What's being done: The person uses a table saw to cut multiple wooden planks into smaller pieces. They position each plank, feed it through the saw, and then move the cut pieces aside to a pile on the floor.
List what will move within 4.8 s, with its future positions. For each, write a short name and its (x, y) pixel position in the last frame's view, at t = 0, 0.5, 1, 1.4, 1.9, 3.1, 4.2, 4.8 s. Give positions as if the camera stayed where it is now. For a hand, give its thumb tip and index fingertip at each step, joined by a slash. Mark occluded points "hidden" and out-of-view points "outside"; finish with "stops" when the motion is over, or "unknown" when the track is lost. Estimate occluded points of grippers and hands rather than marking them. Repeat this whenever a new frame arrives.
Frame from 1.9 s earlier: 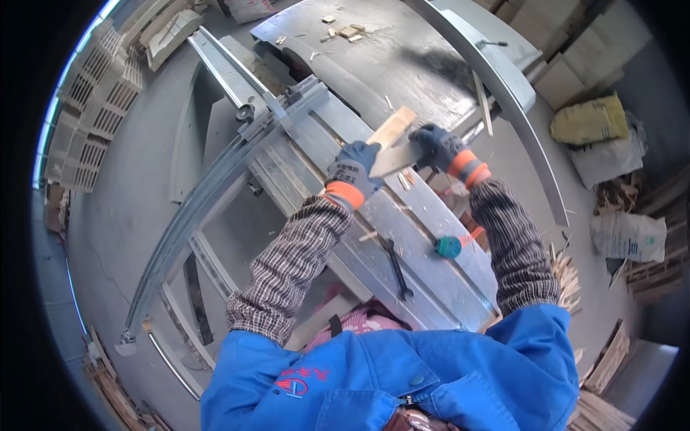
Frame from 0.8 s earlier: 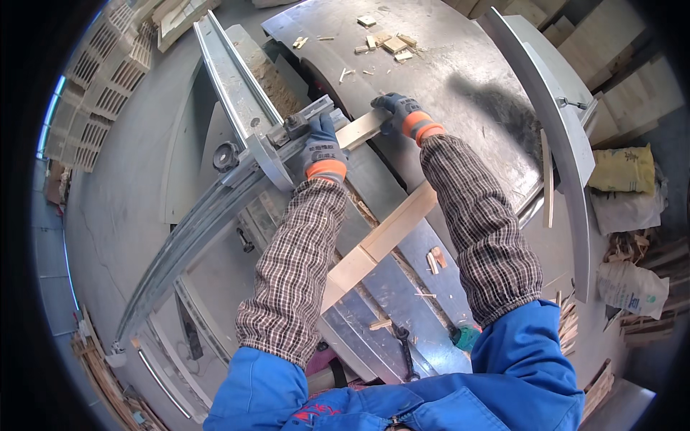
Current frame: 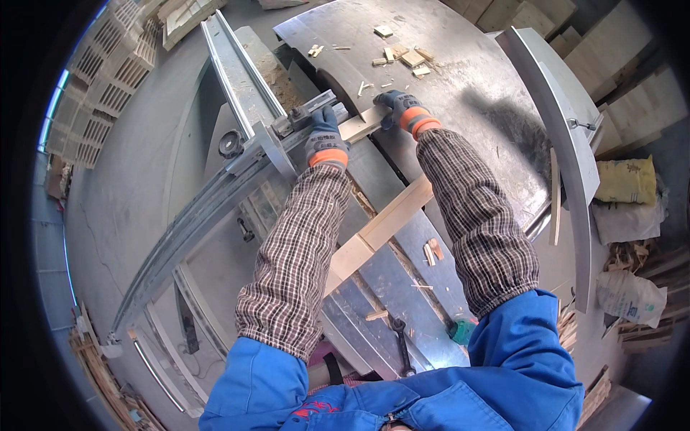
short wooden block: (354, 128) (349, 130) (367, 141) (343, 161) (406, 257) (462, 289) hidden hidden
small wooden offcut: (376, 114) (373, 115) (407, 123) (440, 167) (472, 291) (475, 303) hidden hidden
long wooden plank: (365, 242) (365, 242) (365, 242) (365, 242) (346, 243) (335, 226) (335, 226) (343, 221)
left hand: (347, 145)/(325, 106) (348, 144)/(327, 106) (359, 157)/(346, 139) (344, 171)/(333, 170) (403, 237)/(383, 217) (456, 302)/(451, 289) (361, 331)/(351, 319) (281, 313)/(253, 290)
right hand: (385, 127)/(375, 101) (385, 125)/(374, 99) (402, 137)/(405, 112) (448, 183)/(446, 178) (478, 301)/(468, 290) (466, 313)/(474, 300) (483, 375)/(492, 370) (465, 362)/(472, 354)

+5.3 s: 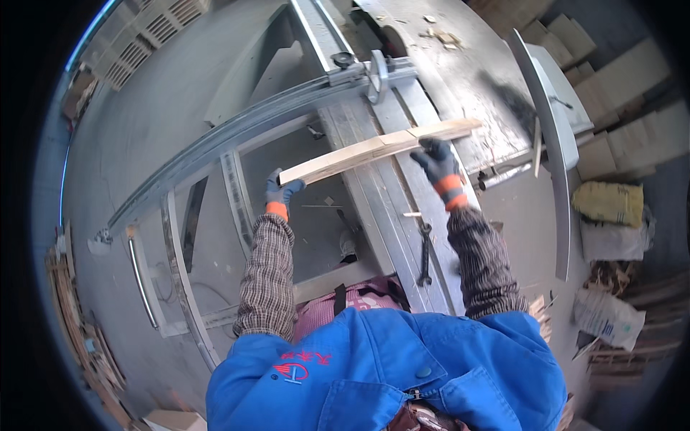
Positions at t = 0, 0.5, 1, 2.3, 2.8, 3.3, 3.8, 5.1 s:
long wooden plank: (372, 150) (365, 156) (368, 128) (396, 106) (404, 101) stops
metal flip stop: (377, 77) (377, 72) (356, 43) stops
sliding saw table with fence: (404, 178) (404, 178) (404, 178) (404, 178) (404, 178) (404, 178) (404, 178) (391, 183)
left hand: (300, 185)/(281, 170) (303, 176)/(290, 163) (297, 142)/(299, 147) (335, 111)/(335, 113) (348, 112)/(351, 112) (351, 110)/(356, 121) (391, 110)/(387, 87) (392, 94)/(394, 78)
right hand: (413, 154)/(421, 143) (385, 77)/(386, 77) (392, 120)/(392, 100) (405, 97)/(403, 105) (406, 93)/(400, 106) (404, 94)/(402, 104) (403, 96)/(402, 105) (390, 101)/(393, 104)

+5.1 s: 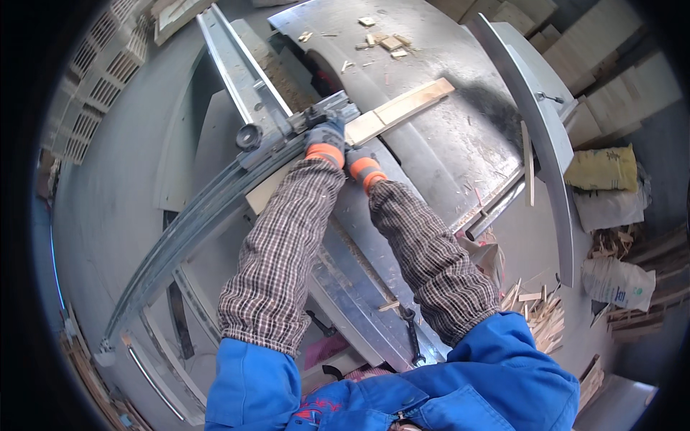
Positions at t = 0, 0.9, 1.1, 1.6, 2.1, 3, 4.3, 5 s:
long wooden plank: (354, 131) (349, 126) (352, 126) (341, 129) (300, 157) (301, 158) (300, 147) (310, 159)
medium wooden plank piece: hidden hidden hidden (420, 102) (420, 102) (432, 128) (512, 241) (406, 293)
sliding saw table with fence: (361, 248) (348, 248) (349, 248) (349, 246) (349, 245) (364, 244) (354, 247) (363, 226)
left hand: (336, 142)/(334, 118) (325, 141)/(323, 110) (331, 141)/(326, 109) (329, 137)/(326, 108) (326, 139)/(324, 106) (327, 142)/(328, 104) (292, 181)/(287, 144) (266, 189)/(261, 188)
right hand: (335, 151)/(340, 150) (331, 145)/(333, 151) (333, 143)/(337, 149) (334, 142)/(335, 146) (338, 139)/(343, 145) (429, 126)/(416, 118) (500, 248)/(491, 248) (392, 302)/(374, 279)

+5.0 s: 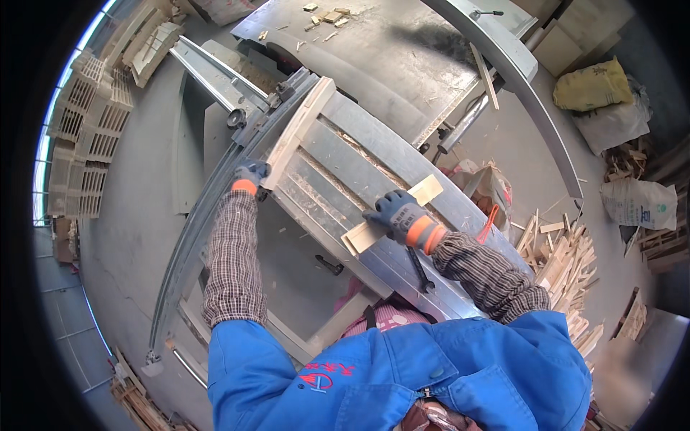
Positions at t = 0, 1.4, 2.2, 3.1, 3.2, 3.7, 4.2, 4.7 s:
long wooden plank: (295, 131) (581, 350) (576, 377) hidden hidden hidden hidden hidden
medium wooden plank piece: (392, 214) (387, 202) (359, 164) (446, 198) (446, 209) (398, 212) (346, 146) (319, 128)
left hand: (265, 165)/(261, 166) (349, 225)/(333, 191) (315, 191)/(305, 173) (383, 231)/(371, 207) (384, 237)/(370, 209) (343, 186)/(323, 153) (360, 174)/(346, 154) (305, 149)/(306, 140)
right hand: (391, 234)/(368, 214) (564, 357)/(567, 358) (557, 383)/(564, 391) (578, 268)/(597, 252) (543, 258)/(566, 231) (407, 222)/(407, 188) (350, 138)/(343, 146) (333, 111)/(331, 124)

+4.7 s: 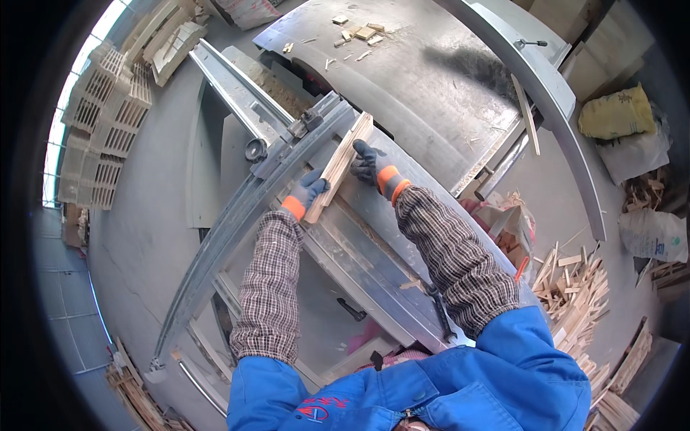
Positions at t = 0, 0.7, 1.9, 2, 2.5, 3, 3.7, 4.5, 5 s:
medium wooden plank piece: (340, 165) (336, 143) (333, 134) (332, 136) (336, 131) (331, 130) (333, 131) (320, 154) (372, 137)
sliding saw table with fence: (372, 237) (372, 237) (354, 234) (355, 235) (361, 230) stops
left hand: (324, 182)/(325, 171) (329, 172)/(317, 137) (320, 163)/(307, 137) (319, 163)/(306, 138) (324, 162)/(307, 135) (323, 158)/(308, 132) (322, 164)/(306, 136) (303, 174)/(297, 171) (266, 105)/(251, 96)
right hand: (355, 143)/(353, 157) (341, 137)/(349, 143) (336, 130)/(340, 140) (335, 130)/(340, 141) (335, 128)/(339, 136) (336, 125)/(340, 134) (336, 126)/(335, 139) (342, 151)/(336, 126) (367, 129)/(371, 132)

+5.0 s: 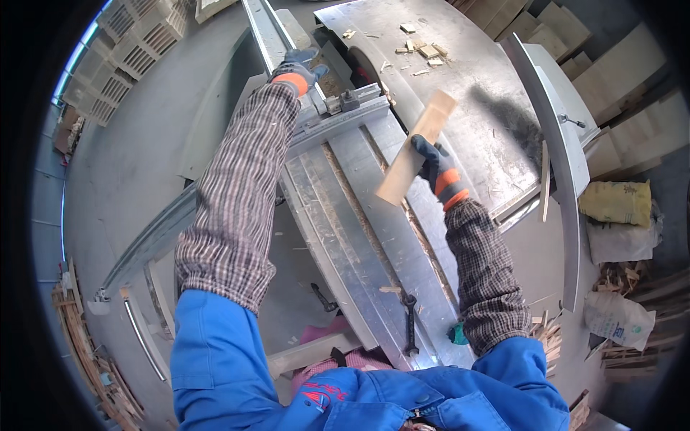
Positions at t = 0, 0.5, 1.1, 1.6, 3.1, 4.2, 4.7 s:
medium wooden plank piece: (416, 148) (408, 133) (390, 121) (392, 119) (398, 111) (386, 114) (383, 115)
small wooden offcut: hidden hidden hidden hidden (424, 103) (424, 111) (517, 226)
metal flip stop: (310, 86) (321, 109) (330, 119) stops
sliding saw table with fence: (375, 232) (375, 232) (375, 232) (378, 235) (382, 238) (385, 235) (399, 240)
left hand: (323, 70)/(311, 54) (347, 169)/(346, 155) (374, 138)/(376, 118) (369, 129)/(369, 106) (373, 117)/(371, 92) (368, 118)/(367, 90) (363, 122)/(360, 96)
right hand: (417, 139)/(415, 142) (410, 124)/(404, 135) (376, 127)/(383, 136) (380, 125)/(381, 136) (383, 115)/(385, 128) (438, 111)/(429, 102) (519, 237)/(524, 219)

